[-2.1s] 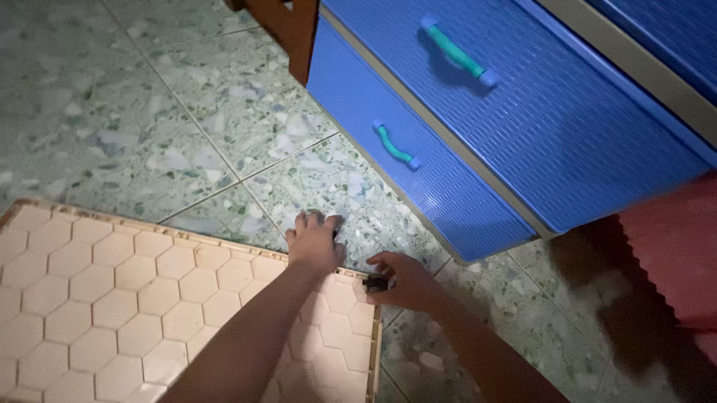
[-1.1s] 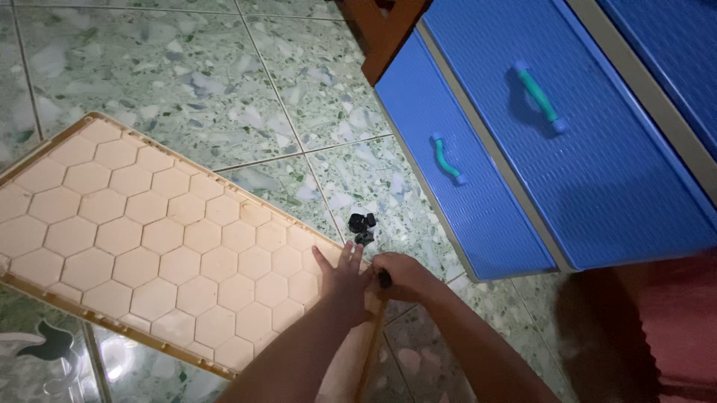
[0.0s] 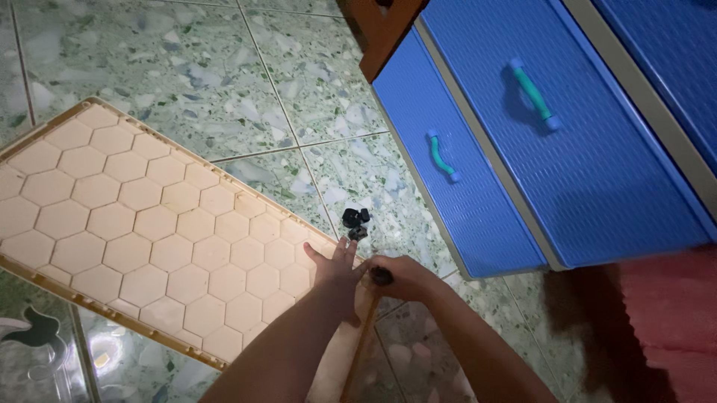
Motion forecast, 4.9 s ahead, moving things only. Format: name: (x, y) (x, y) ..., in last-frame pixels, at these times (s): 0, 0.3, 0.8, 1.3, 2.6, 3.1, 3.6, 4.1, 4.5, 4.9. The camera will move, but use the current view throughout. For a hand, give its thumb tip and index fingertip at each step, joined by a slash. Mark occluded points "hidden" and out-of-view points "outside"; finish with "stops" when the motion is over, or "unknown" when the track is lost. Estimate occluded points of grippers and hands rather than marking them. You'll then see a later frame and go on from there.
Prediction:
right hand: (373, 292)/(364, 270) (372, 295)/(375, 271) (374, 294)/(380, 272) (378, 300)/(376, 276) (372, 289)/(373, 280) (380, 261)/(394, 268) (384, 293)/(387, 276) (379, 301)/(378, 275) (384, 297)/(385, 277) (381, 302)/(386, 278)

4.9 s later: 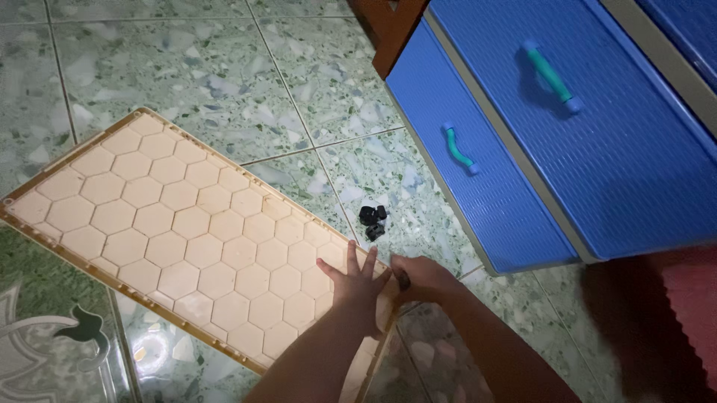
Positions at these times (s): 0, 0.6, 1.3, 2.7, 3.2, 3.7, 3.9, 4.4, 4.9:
black caster wheel: (401, 278) (405, 279) (404, 281) (407, 281) (413, 286) (409, 278) (409, 281) (409, 289) (414, 288)
left hand: (377, 344)/(389, 271) (379, 344)/(392, 271) (380, 346)/(392, 271) (391, 329)/(396, 267) (390, 329)/(394, 266) (384, 316)/(389, 258) (387, 304)/(389, 253) (390, 320)/(390, 257) (387, 317)/(397, 264)
right hand: (397, 304)/(403, 280) (402, 304)/(403, 278) (403, 298)/(401, 276) (401, 301)/(397, 274) (399, 269)/(425, 290) (406, 282)/(415, 279) (417, 295)/(405, 285) (408, 273)/(407, 296) (398, 294)/(409, 268)

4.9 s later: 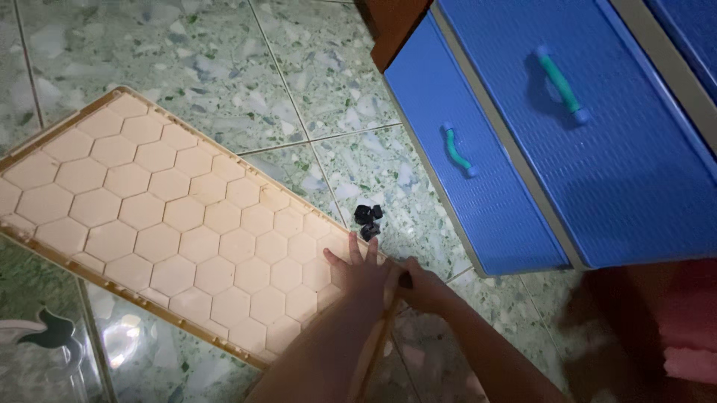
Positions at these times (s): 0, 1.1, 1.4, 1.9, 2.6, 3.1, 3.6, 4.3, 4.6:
beige folding plastic storage box: (199, 235) (203, 227) (204, 227) (206, 228) (210, 228) (210, 220) (206, 229) (209, 228) (243, 250)
black caster wheel: (406, 280) (409, 279) (408, 278) (414, 276) (415, 280) (415, 278) (493, 233) (384, 237) (381, 242)
left hand: (377, 308)/(390, 255) (374, 307)/(393, 257) (379, 320)/(391, 260) (381, 313)/(394, 259) (381, 315)/(397, 258) (384, 318)/(395, 258) (379, 314)/(382, 255) (151, 189)/(152, 138) (108, 147)/(85, 120)
right hand: (390, 285)/(401, 260) (400, 287)/(403, 272) (403, 269)/(403, 281) (395, 285)/(405, 269) (404, 287)/(400, 268) (395, 281)/(396, 270) (480, 223)/(467, 224) (388, 236)/(402, 226) (409, 295)/(414, 308)

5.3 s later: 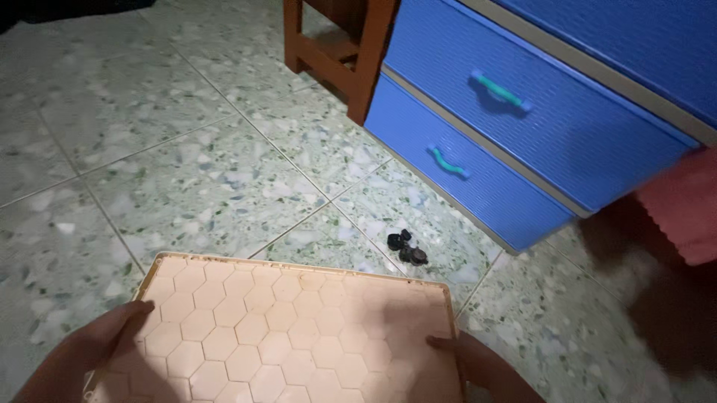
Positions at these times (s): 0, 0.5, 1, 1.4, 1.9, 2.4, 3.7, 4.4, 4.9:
beige folding plastic storage box: (286, 341) (283, 346) (269, 295) (242, 361) (250, 366) (245, 330) (259, 325) stops
left hand: (144, 300)/(156, 312) (143, 325)/(134, 339) (93, 327)/(100, 300) (55, 396)/(62, 349) outside/(43, 397) (78, 375)/(69, 352) (343, 341)/(310, 322) (338, 321)/(300, 318) (350, 331)/(321, 333)
right hand: (432, 337)/(429, 335) (429, 335)/(424, 338) (454, 324)/(446, 294) (444, 338)/(425, 319) (428, 318)/(423, 312) (414, 313)/(401, 284) (417, 297)/(413, 295) (411, 299)/(399, 305) (409, 300)/(401, 300)

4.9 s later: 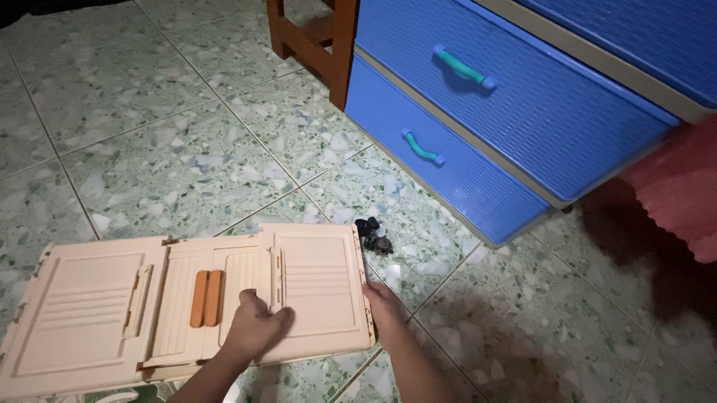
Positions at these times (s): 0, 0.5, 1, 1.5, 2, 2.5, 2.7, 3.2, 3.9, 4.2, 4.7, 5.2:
beige folding plastic storage box: (198, 301) (199, 299) (200, 296) (195, 299) (196, 295) (202, 294) (206, 293) (221, 295) (214, 292) stops
bunch of black caster wheels: (367, 231) (367, 231) (367, 231) (367, 231) (367, 231) (367, 231) (367, 231) (367, 231) (367, 231) (367, 231) (367, 231) (384, 235)
left hand: (287, 312)/(260, 310) (287, 305)/(260, 301) (284, 315)/(265, 315) (289, 312)/(290, 270) (294, 308)/(292, 267) (79, 292)/(57, 297) (78, 345)/(68, 351) (137, 309)/(116, 275) (176, 303)/(156, 273) (178, 305)/(160, 275) (137, 303)/(110, 278) (134, 315)/(118, 269)
right hand: (367, 287)/(361, 286) (367, 289)/(361, 284) (367, 288)/(365, 283) (312, 301)/(322, 267) (313, 299)/(322, 263) (356, 286)/(373, 277) (353, 285)/(364, 286) (323, 296)/(341, 262) (281, 307)/(297, 268) (289, 304)/(302, 266) (387, 261)/(403, 259) (385, 267)/(381, 215)

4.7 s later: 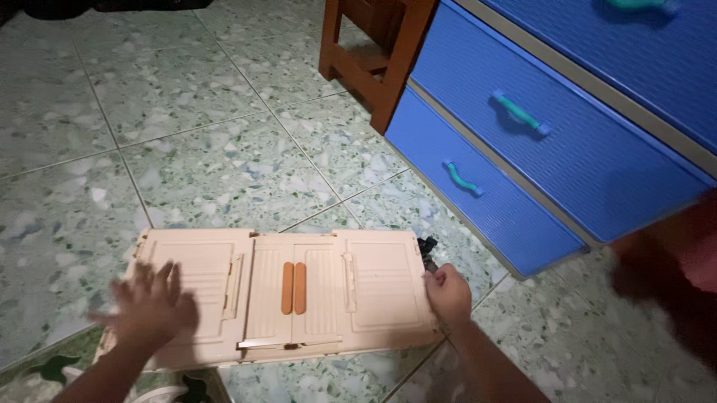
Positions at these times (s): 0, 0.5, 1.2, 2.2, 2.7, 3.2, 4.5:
bunch of black caster wheels: (427, 249) (421, 250) (423, 264) (311, 271) (305, 283) (332, 277) (316, 218)
left hand: (194, 289)/(170, 263) (183, 302)/(173, 256) (184, 295)/(209, 266) (205, 284)/(216, 252) (265, 255)/(266, 252) (291, 277)/(295, 258) (282, 234)/(275, 224)
right hand: (425, 277)/(439, 277) (417, 284)/(416, 235) (415, 282)/(415, 256) (314, 297)/(304, 268) (296, 304)/(302, 276) (323, 291)/(333, 269) (306, 230)/(316, 217)

